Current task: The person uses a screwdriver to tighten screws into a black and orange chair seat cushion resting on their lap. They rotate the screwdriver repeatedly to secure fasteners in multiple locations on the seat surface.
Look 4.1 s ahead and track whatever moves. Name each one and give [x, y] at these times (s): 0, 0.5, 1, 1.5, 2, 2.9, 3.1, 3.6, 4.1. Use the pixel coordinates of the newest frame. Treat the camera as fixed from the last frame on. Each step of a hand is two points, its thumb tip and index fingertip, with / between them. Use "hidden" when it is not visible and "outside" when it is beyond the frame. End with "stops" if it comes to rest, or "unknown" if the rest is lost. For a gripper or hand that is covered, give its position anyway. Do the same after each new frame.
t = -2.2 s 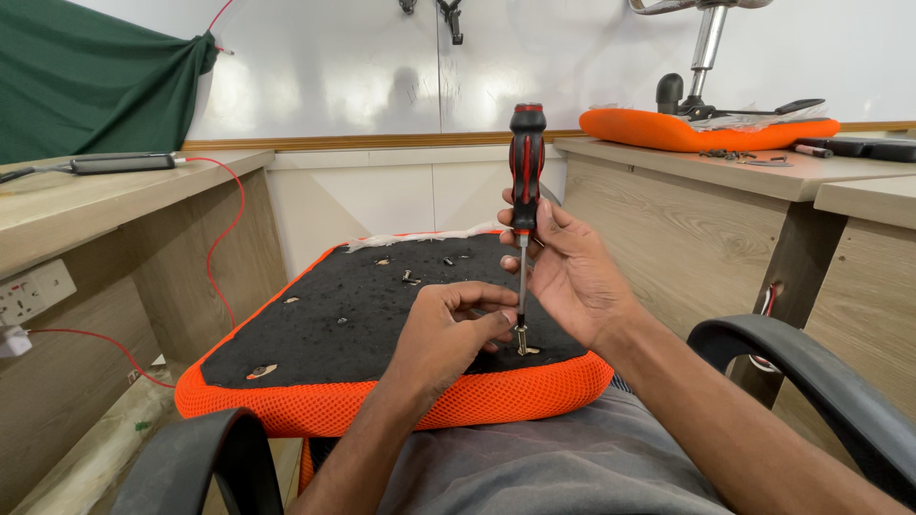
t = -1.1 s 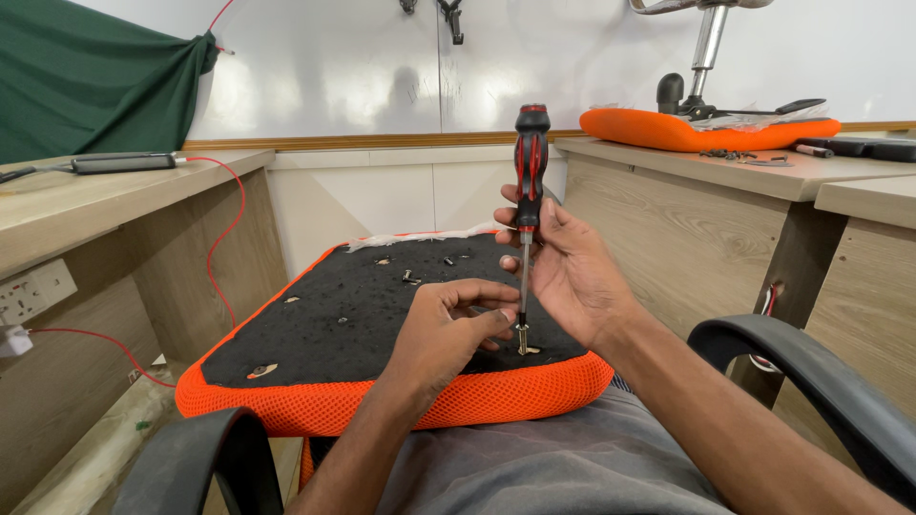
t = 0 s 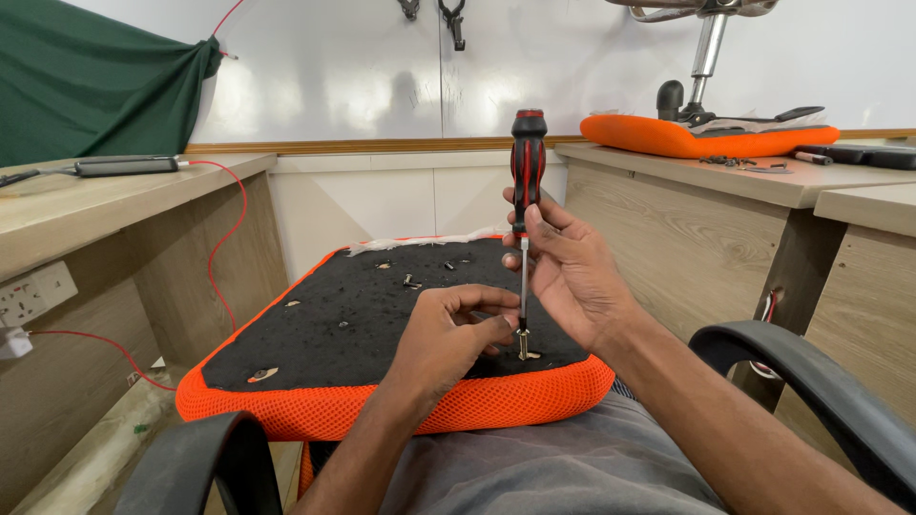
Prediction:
red and black screwdriver: [525, 215] [526, 214] [502, 218] [518, 216] [519, 217] [532, 218] [550, 208] [545, 259] [575, 269]
silver bolt: [524, 343] [523, 344] [525, 341] [522, 341] [523, 343] [525, 339] [522, 334] [476, 304] [469, 329]
left hand: [511, 323]/[521, 304] [509, 325]/[519, 301] [524, 304]/[524, 302] [525, 302]/[521, 301] [522, 315]/[518, 304] [530, 354]/[518, 324] [529, 346]/[523, 340] [482, 300]/[488, 299] [469, 339]/[462, 311]
right hand: [531, 207]/[506, 193] [534, 208]/[508, 195] [523, 200]/[499, 206] [522, 206]/[503, 201] [522, 206]/[501, 196] [545, 200]/[515, 192] [568, 184]/[535, 176] [552, 239]/[542, 241] [577, 253]/[573, 257]

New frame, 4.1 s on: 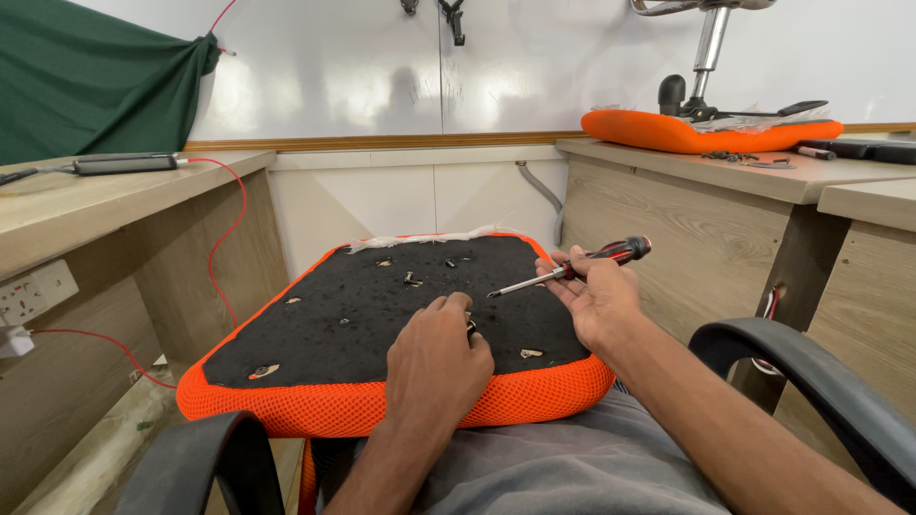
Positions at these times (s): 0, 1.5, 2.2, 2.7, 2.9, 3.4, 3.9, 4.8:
red and black screwdriver: [575, 266] [598, 257] [578, 266] [572, 265] [566, 266] [576, 274] [596, 268] [612, 262]
black and orange seat cushion: [404, 326] [434, 314] [421, 320] [432, 314] [432, 314] [432, 314] [432, 314] [470, 307]
silver bolt: [469, 326] [479, 303] [449, 290] [433, 283] [429, 278] [482, 270] stops
left hand: [470, 336]/[462, 308] [571, 387]/[508, 336] [506, 288]/[451, 278] [490, 300]/[463, 295] [494, 295]/[455, 282] [489, 309]/[461, 290] [338, 305]/[306, 287] [386, 307]/[328, 322]
right hand: [577, 250]/[573, 254] [608, 241]/[604, 247] [586, 245]/[575, 254] [581, 244]/[570, 254] [571, 245]/[560, 255] [577, 244]/[567, 258] [611, 226]/[594, 245] [629, 221]/[616, 236]

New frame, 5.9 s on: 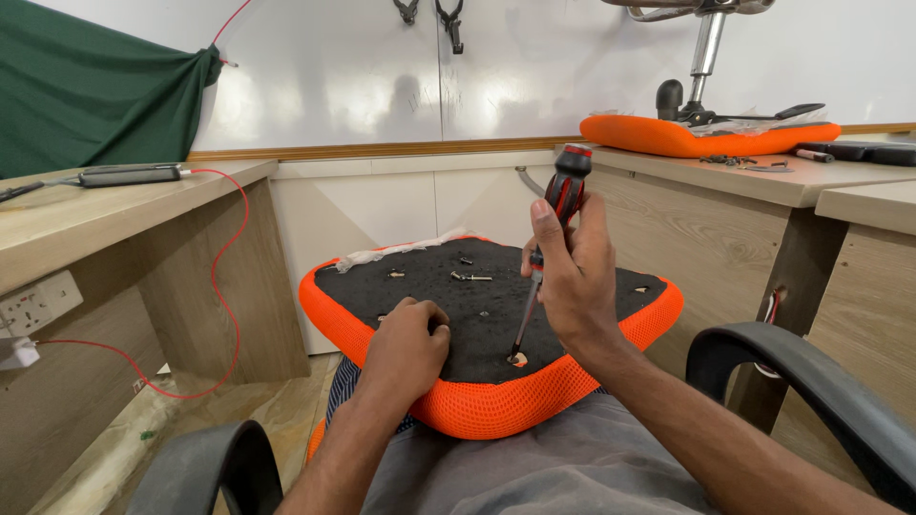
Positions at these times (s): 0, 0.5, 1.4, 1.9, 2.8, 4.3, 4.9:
red and black screwdriver: [548, 240] [544, 245] [514, 241] [518, 242] [522, 247] [513, 241] [513, 241]
left hand: [441, 326]/[441, 325] [439, 325]/[440, 324] [503, 315]/[509, 316] [518, 319]/[517, 313] [519, 332]/[513, 327] [510, 310]/[506, 321] [510, 311]/[505, 326]
right hand: [540, 203]/[548, 219] [538, 205]/[544, 219] [507, 216]/[494, 234] [520, 214]/[495, 231] [537, 211]/[504, 230] [528, 228]/[496, 222] [540, 220]/[496, 225]

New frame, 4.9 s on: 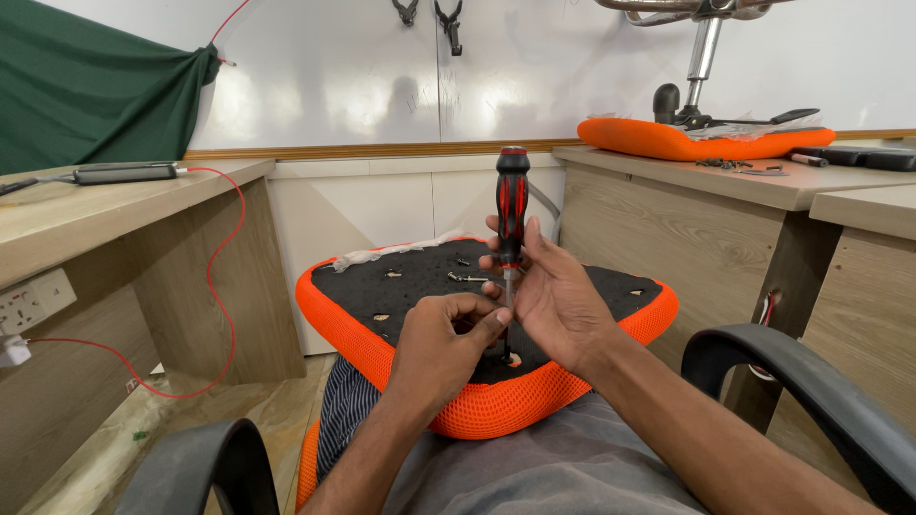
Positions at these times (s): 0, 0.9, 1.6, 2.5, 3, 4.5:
right hand: [537, 222]/[493, 227] [520, 228]/[488, 221] [518, 227]/[484, 223] [529, 227]/[492, 225] [533, 224]/[494, 224] [527, 229]/[493, 229]

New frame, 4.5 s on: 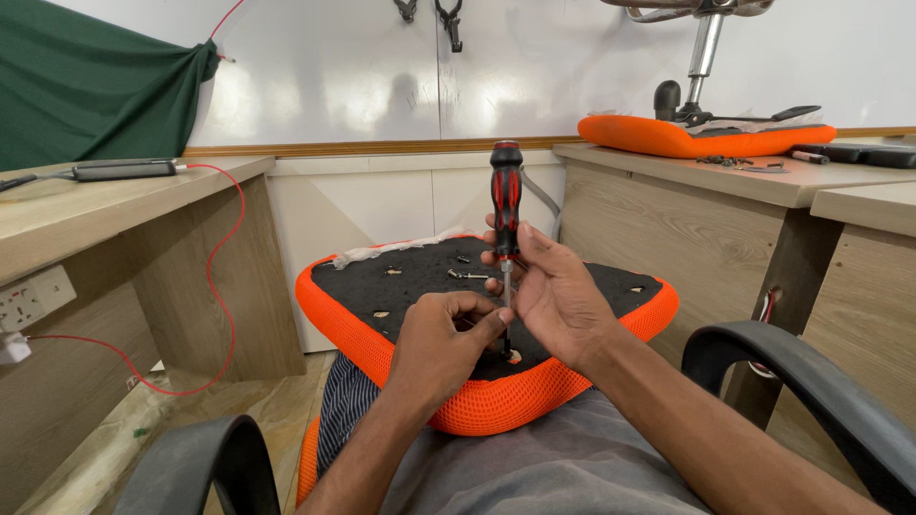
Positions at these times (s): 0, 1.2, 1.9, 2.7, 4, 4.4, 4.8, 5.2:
right hand: [527, 227]/[492, 227] [527, 227]/[494, 225] [520, 228]/[490, 219] [514, 228]/[491, 225] [510, 224]/[490, 227] stops

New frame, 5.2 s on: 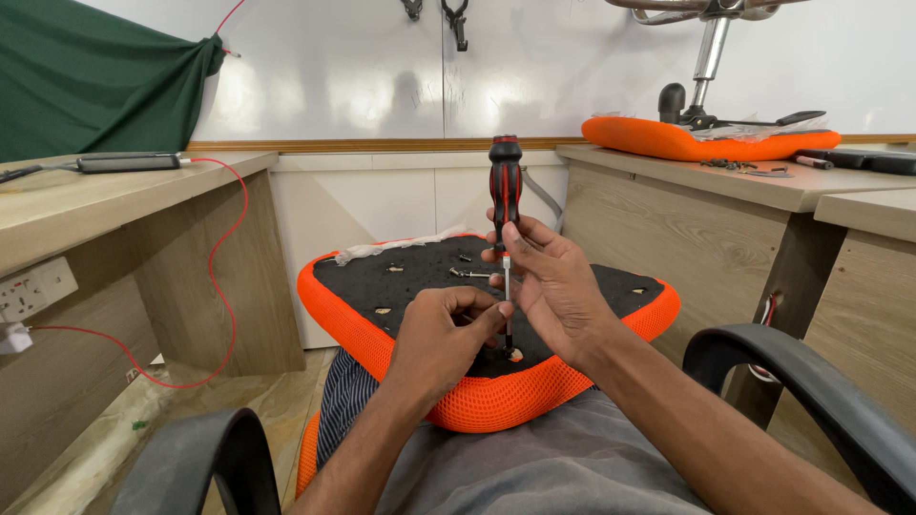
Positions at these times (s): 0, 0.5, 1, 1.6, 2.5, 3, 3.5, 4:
right hand: [510, 226]/[487, 218] [520, 223]/[492, 217] [510, 232]/[499, 219] [522, 219]/[500, 220] [519, 217]/[498, 210] [518, 219]/[494, 213] [524, 221]/[498, 218] [532, 219]/[502, 214]

